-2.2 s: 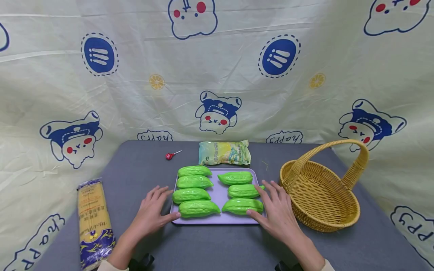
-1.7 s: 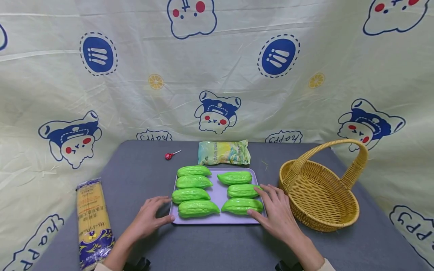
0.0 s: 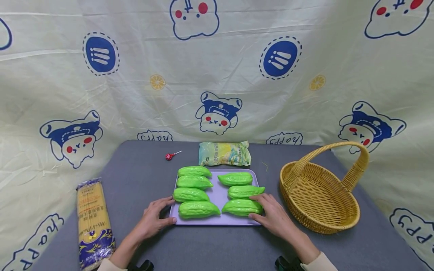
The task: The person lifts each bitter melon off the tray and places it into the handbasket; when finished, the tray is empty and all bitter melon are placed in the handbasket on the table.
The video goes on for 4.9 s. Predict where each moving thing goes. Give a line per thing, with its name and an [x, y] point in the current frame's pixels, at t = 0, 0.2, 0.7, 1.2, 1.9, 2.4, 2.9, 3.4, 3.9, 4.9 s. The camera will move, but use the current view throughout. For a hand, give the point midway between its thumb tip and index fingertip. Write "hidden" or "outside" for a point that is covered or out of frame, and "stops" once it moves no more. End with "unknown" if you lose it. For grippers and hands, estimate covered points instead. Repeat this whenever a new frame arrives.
green bitter melon: [243, 208] [243, 208] [241, 207] [244, 204] [266, 200] [294, 195] [316, 194] [324, 191] [320, 180] [306, 175]
right hand: [257, 205] [256, 205] [256, 205] [260, 203] [283, 199] [309, 195] [331, 193] [339, 189] [334, 178] [317, 171]

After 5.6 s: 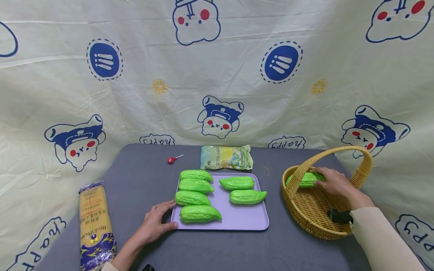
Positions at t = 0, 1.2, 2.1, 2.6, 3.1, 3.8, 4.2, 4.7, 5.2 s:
wicker handbasket: [323, 202] [317, 201] [313, 201] stops
right hand: [316, 175] [314, 178] [312, 180] [311, 179] [311, 179] [308, 173] [304, 178] [289, 188] [263, 201]

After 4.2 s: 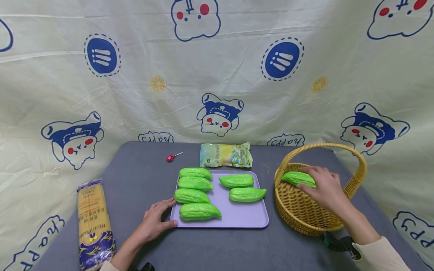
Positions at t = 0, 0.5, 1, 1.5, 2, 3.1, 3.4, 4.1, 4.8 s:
green bitter melon: [199, 212] [199, 212] [199, 212] [199, 212] [199, 212] [199, 211] [200, 211] [205, 208] [230, 197]
right hand: [304, 176] [289, 186] [263, 199] [240, 208] [221, 212] [210, 209] [211, 209] [217, 206] [243, 197]

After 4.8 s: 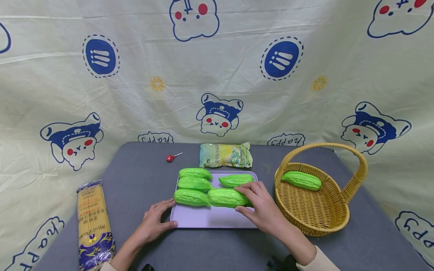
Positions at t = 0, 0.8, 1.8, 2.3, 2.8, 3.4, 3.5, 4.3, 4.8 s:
green bitter melon: [230, 198] [267, 191] [300, 184] [304, 181] [303, 178] [302, 178] [302, 179] [299, 183] [298, 186]
right hand: [242, 198] [279, 191] [311, 186] [315, 182] [315, 176] [312, 176] [311, 176] [306, 183] [306, 186]

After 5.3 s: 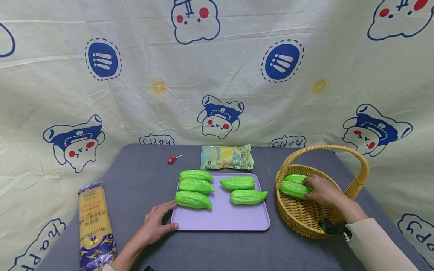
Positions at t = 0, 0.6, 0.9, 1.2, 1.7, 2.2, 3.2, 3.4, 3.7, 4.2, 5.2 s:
right hand: [307, 190] [307, 191] [306, 191] [306, 191] [306, 190] [304, 183] [298, 186] [293, 190] [283, 194] [262, 202] [226, 204]

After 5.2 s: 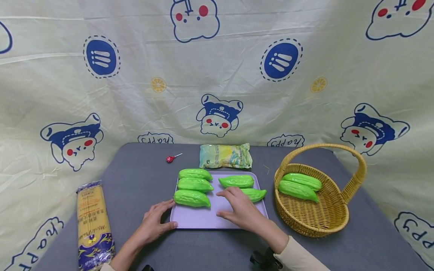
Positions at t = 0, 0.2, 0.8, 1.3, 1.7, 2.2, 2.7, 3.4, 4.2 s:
green bitter melon: [192, 198] [192, 198] [192, 198] [192, 198] [192, 198] [192, 198] [193, 199] [204, 194] [236, 187]
right hand: [224, 203] [220, 201] [208, 198] [204, 197] [203, 197] [202, 197] [203, 197] [215, 192] [248, 187]

